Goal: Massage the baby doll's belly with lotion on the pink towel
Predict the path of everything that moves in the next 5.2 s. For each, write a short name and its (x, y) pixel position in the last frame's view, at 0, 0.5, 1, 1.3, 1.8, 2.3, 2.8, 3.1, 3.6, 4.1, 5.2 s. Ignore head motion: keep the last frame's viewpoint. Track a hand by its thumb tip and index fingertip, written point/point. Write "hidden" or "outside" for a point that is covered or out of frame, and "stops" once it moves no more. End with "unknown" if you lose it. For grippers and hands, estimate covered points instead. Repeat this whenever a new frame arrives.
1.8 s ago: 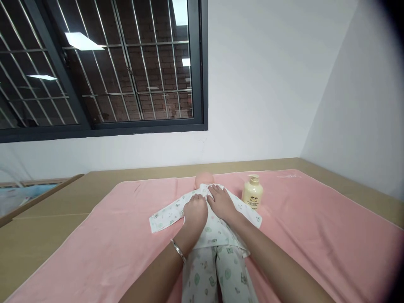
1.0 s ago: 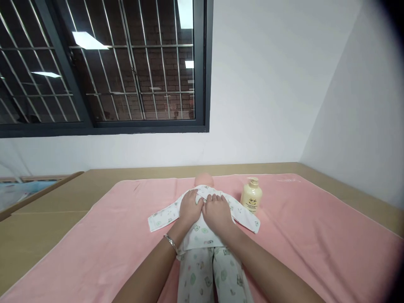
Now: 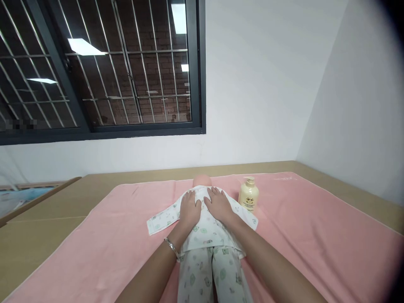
left hand: (197, 200)/(194, 192) (196, 201)/(199, 197) (197, 200)/(197, 193) (197, 200)/(199, 197) (197, 201)/(198, 198) (198, 200)/(196, 192) (198, 200)/(195, 192) (198, 200)/(196, 193) (198, 201)/(201, 201) (199, 200)/(196, 192) (195, 199)/(197, 193)
right hand: (206, 198)/(208, 190) (206, 198)/(208, 189) (205, 203)/(211, 195) (204, 200)/(209, 191) (206, 198)/(208, 190) (206, 201)/(209, 195) (205, 201)/(208, 190) (205, 201)/(209, 191) (205, 198)/(207, 190) (205, 199)/(208, 190) (202, 202)/(198, 194)

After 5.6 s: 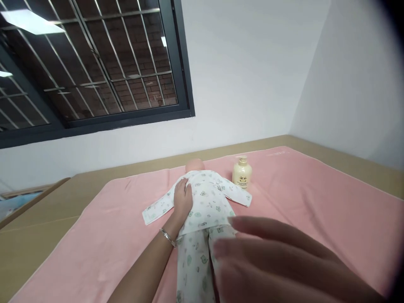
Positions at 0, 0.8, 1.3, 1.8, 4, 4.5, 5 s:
left hand: (188, 184)/(188, 179) (209, 159)/(215, 158) (215, 153)/(228, 154) (206, 168)/(217, 169) unknown

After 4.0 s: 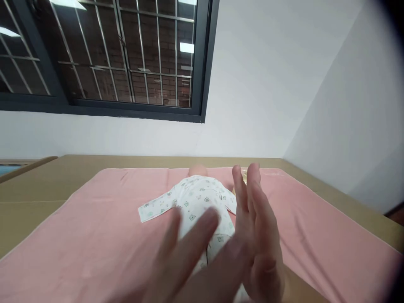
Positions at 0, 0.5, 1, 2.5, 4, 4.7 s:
right hand: (208, 235)/(253, 183) (252, 239)/(255, 185) (204, 186)/(198, 174) (194, 188)/(193, 182) (200, 188)/(205, 180) (201, 192)/(203, 183)

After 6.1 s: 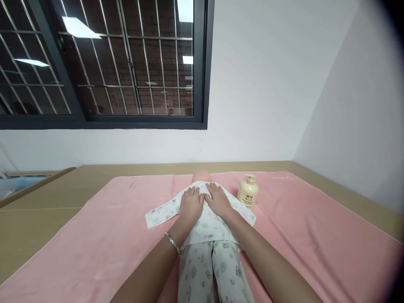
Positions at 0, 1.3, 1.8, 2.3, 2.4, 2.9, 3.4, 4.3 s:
left hand: (200, 194)/(199, 189) (198, 195)/(195, 188) (198, 195)/(195, 187) (194, 196)/(193, 187) (193, 196)/(194, 187) (193, 197)/(197, 191) (193, 197)/(196, 191) (209, 196)/(210, 184)
right hand: (205, 193)/(205, 184) (205, 196)/(205, 194) (205, 193)/(206, 184) (203, 195)/(200, 185) (204, 193)/(201, 182) (203, 196)/(198, 187) (204, 196)/(200, 187) (229, 176)/(226, 163)

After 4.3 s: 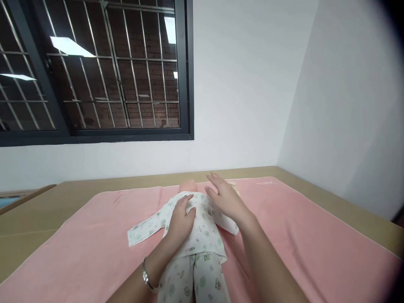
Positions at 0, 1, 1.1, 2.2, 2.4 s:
left hand: (192, 208)/(193, 195) (210, 180)/(218, 180) (210, 184)/(219, 184) (157, 215)/(177, 197) (119, 198)/(146, 181)
right hand: (207, 187)/(206, 174) (227, 188)/(224, 180) (224, 190)/(222, 180) (153, 253)/(163, 200) (117, 283)/(126, 232)

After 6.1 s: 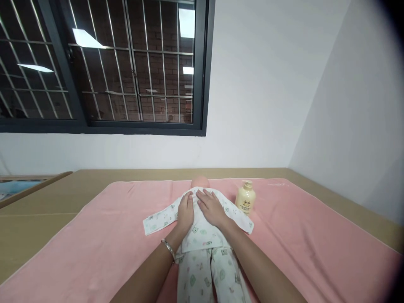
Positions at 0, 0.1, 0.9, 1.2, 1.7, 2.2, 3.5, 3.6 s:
left hand: (190, 196)/(193, 193) (191, 196)/(194, 193) (192, 200)/(197, 193) (196, 204)/(197, 197) (196, 200)/(196, 192) (200, 203)/(200, 195) (197, 200)/(197, 193) (197, 200)/(197, 192)
right hand: (198, 202)/(194, 194) (200, 202)/(200, 193) (200, 204)/(201, 197) (205, 198)/(206, 191) (200, 209)/(198, 198) (207, 199)/(206, 192) (204, 208)/(206, 197) (203, 203)/(206, 194)

